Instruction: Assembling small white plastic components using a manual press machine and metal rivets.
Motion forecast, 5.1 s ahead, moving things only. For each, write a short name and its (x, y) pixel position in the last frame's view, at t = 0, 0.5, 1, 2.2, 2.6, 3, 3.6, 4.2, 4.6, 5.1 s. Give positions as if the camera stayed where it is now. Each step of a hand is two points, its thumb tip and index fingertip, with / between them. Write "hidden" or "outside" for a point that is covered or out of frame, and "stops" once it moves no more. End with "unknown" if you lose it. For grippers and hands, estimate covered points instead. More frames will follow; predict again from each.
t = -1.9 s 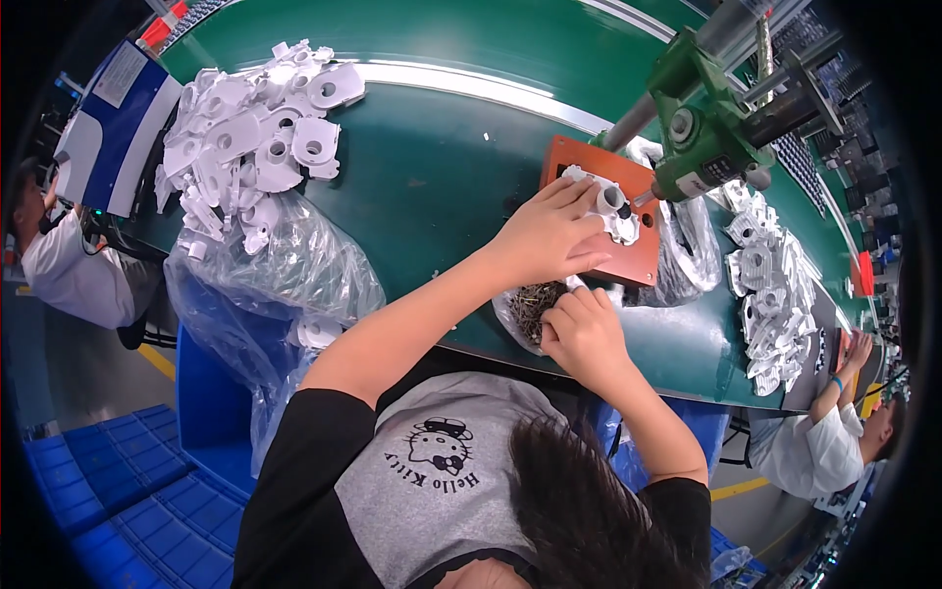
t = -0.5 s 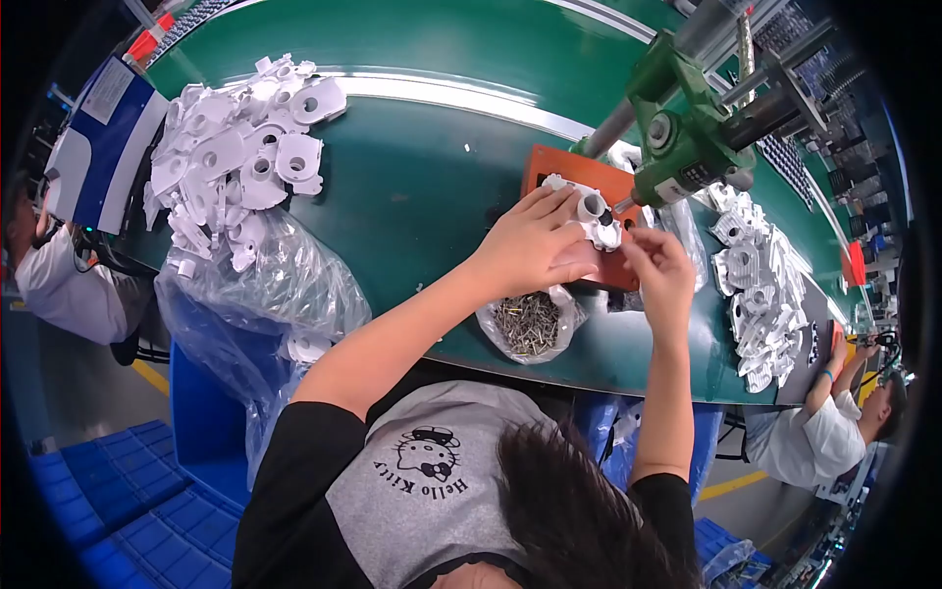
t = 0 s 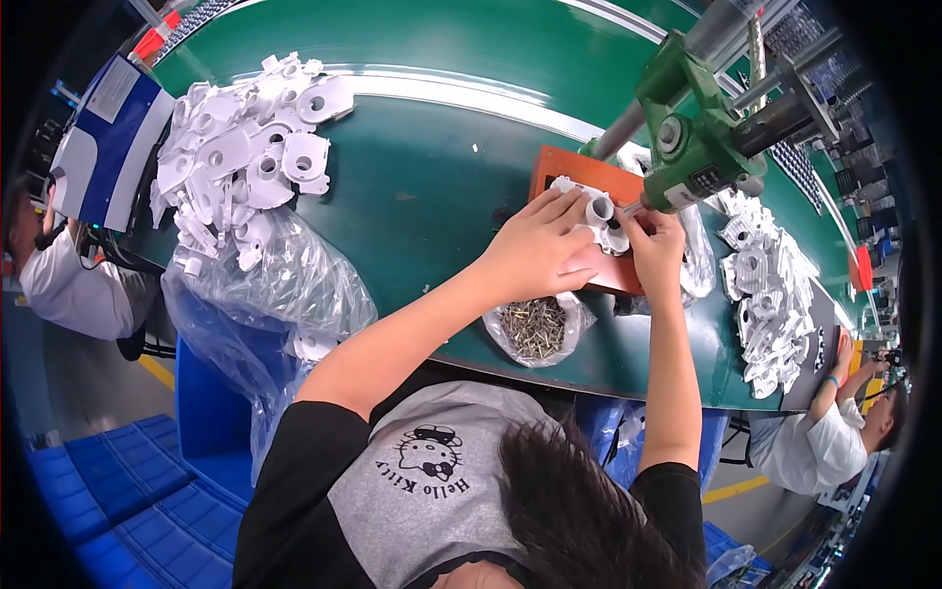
white plastic housing assembly: (598, 216) (594, 199) (631, 223) (618, 126) outside stops
press lever with red grip: (757, 53) (757, 53) (772, 61) (773, 33) stops
white plastic cover plate: hidden hidden hidden hidden hidden (277, 138) (558, 254) (571, 264) (567, 269) (617, 301)
white plastic base with pegs: hidden hidden hidden hidden hidden (794, 256) (592, 258) (587, 272) (580, 274) (629, 328)
left hand: (588, 270)/(588, 232) (597, 278)/(598, 233) (604, 286)/(610, 242) (539, 133)/(525, 120) (477, 113)/(451, 73) (323, 137)/(299, 127) (555, 201)/(565, 224) (579, 220)/(577, 236) (552, 224)/(577, 239) (587, 328)/(607, 306)
right hand: (619, 212)/(627, 215) (614, 252)/(623, 222) (803, 38)/(786, 19) (757, 211)/(774, 193) (772, 270)/(786, 246) (792, 264)/(808, 257) (623, 232)/(601, 206) (603, 248)/(592, 215) (598, 252)/(588, 226) (609, 270)/(577, 258)

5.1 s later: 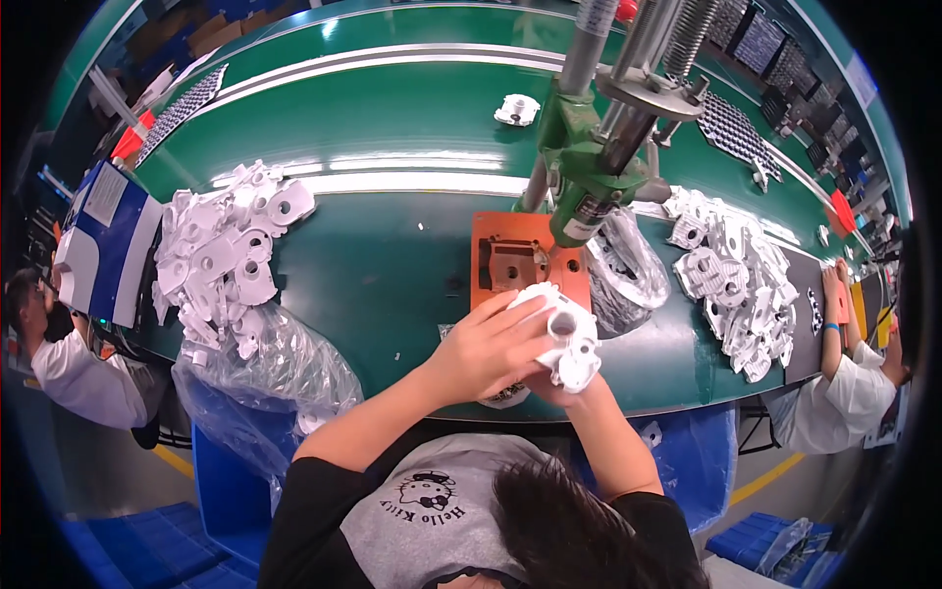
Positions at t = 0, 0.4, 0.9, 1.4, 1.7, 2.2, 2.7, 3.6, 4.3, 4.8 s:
press lever with red grip: (627, 13) (627, 13) (627, 13) (627, 13) (627, 13) (627, 13) (627, 13) (627, 13) (632, 56) (663, 279)
white plastic cover plate: (556, 333) (519, 260) (512, 262) (490, 269) (466, 273) (448, 293) (450, 288) (454, 277) (468, 265) (445, 274)
white plastic base with pegs: (573, 353) (535, 270) (530, 276) (504, 283) (474, 286) (464, 306) (466, 300) (469, 290) (483, 278) (464, 286)
left hand: (532, 362)/(541, 340) (503, 292)/(509, 277) (506, 291)/(517, 275) (519, 300)/(523, 279) (518, 296)/(520, 280) (511, 292)/(516, 279) (512, 291)/(517, 279) (511, 293)/(515, 280) (517, 294)/(512, 283) (493, 291)/(497, 273)
right hand: (546, 308)/(516, 304) (610, 286)/(605, 282) (627, 257)/(631, 252) (558, 263)/(558, 256) (548, 286)/(550, 263) (541, 345)/(536, 339) (509, 372)/(506, 365) (562, 257)/(562, 255) (633, 154)/(623, 139) (762, 325)/(769, 338)

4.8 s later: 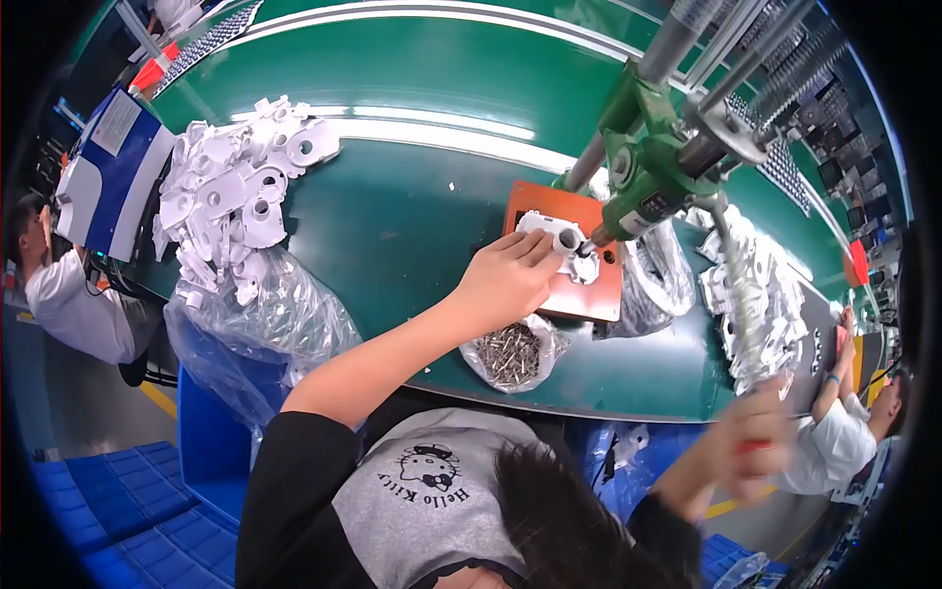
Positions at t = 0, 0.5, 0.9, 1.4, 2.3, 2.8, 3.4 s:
press lever with red grip: (740, 309) (771, 173) (765, 52) stops
white plastic cover plate: (561, 244) (664, 259) (568, 90) (606, 53) (606, 53) hidden hidden
white plastic base with pegs: (580, 265) (670, 268) (574, 97) (606, 53) (606, 53) hidden hidden
white plastic cover plate: (313, 143) (313, 143) (313, 143) (327, 120) (553, 291) (608, 317) (601, 259)
white plastic base with pegs: hidden hidden (765, 259) (804, 264) (571, 294) (605, 330) (600, 272)
left hand: (542, 270)/(551, 253) (575, 243)/(582, 218) (593, 150)/(583, 110) (339, 131)/(327, 101) (569, 341)/(563, 268) (547, 375)/(586, 318) (559, 277)/(575, 264)
right hand: (792, 378)/(795, 392) (829, 102)/(800, 69) (759, 268)/(774, 258) (798, 277)/(806, 277) (570, 321)/(560, 285) (591, 324)/(565, 321) (672, 253)/(663, 257)

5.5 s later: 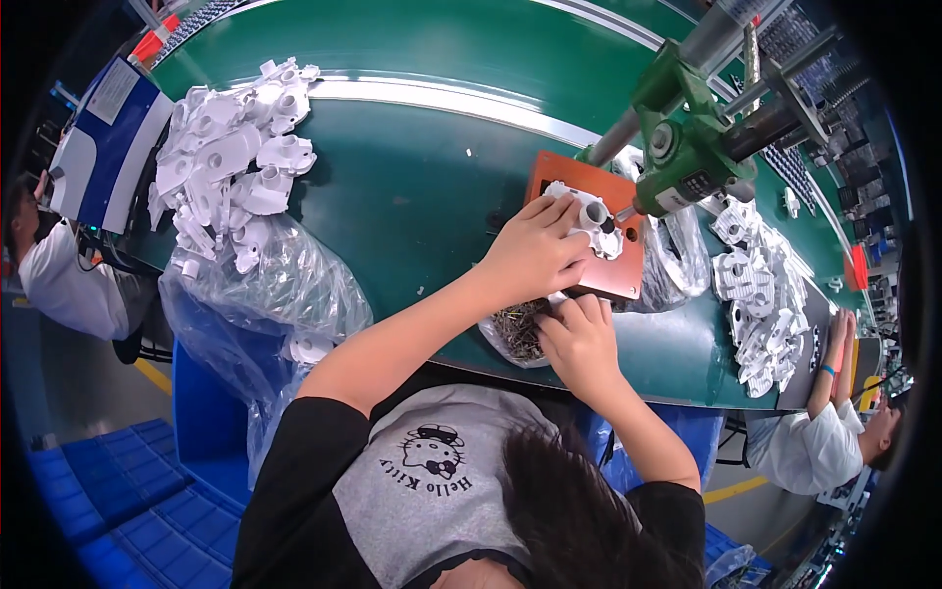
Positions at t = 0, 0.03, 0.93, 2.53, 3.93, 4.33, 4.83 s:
press lever with red grip: (751, 56) (751, 56) (751, 56) (734, 315) (764, 43) stops
white plastic cover plate: (587, 218) (589, 219) (588, 218) (587, 222) (526, 202) (540, 199) (500, 86)
white plastic base with pegs: (603, 240) (605, 241) (603, 240) (604, 242) (535, 190) (549, 187) (508, 88)
left hand: (581, 261)/(575, 242) (581, 261)/(575, 241) (581, 255)/(576, 238) (581, 255)/(576, 228) (520, 212)/(532, 162) (533, 210)/(540, 158) (510, 98)/(482, 66)
right hand: (543, 335)/(545, 322) (543, 335)/(544, 322) (622, 222)/(623, 216) (721, 451)/(709, 453) (713, 218)/(731, 205) (720, 223)/(738, 211) (704, 240)/(716, 219)

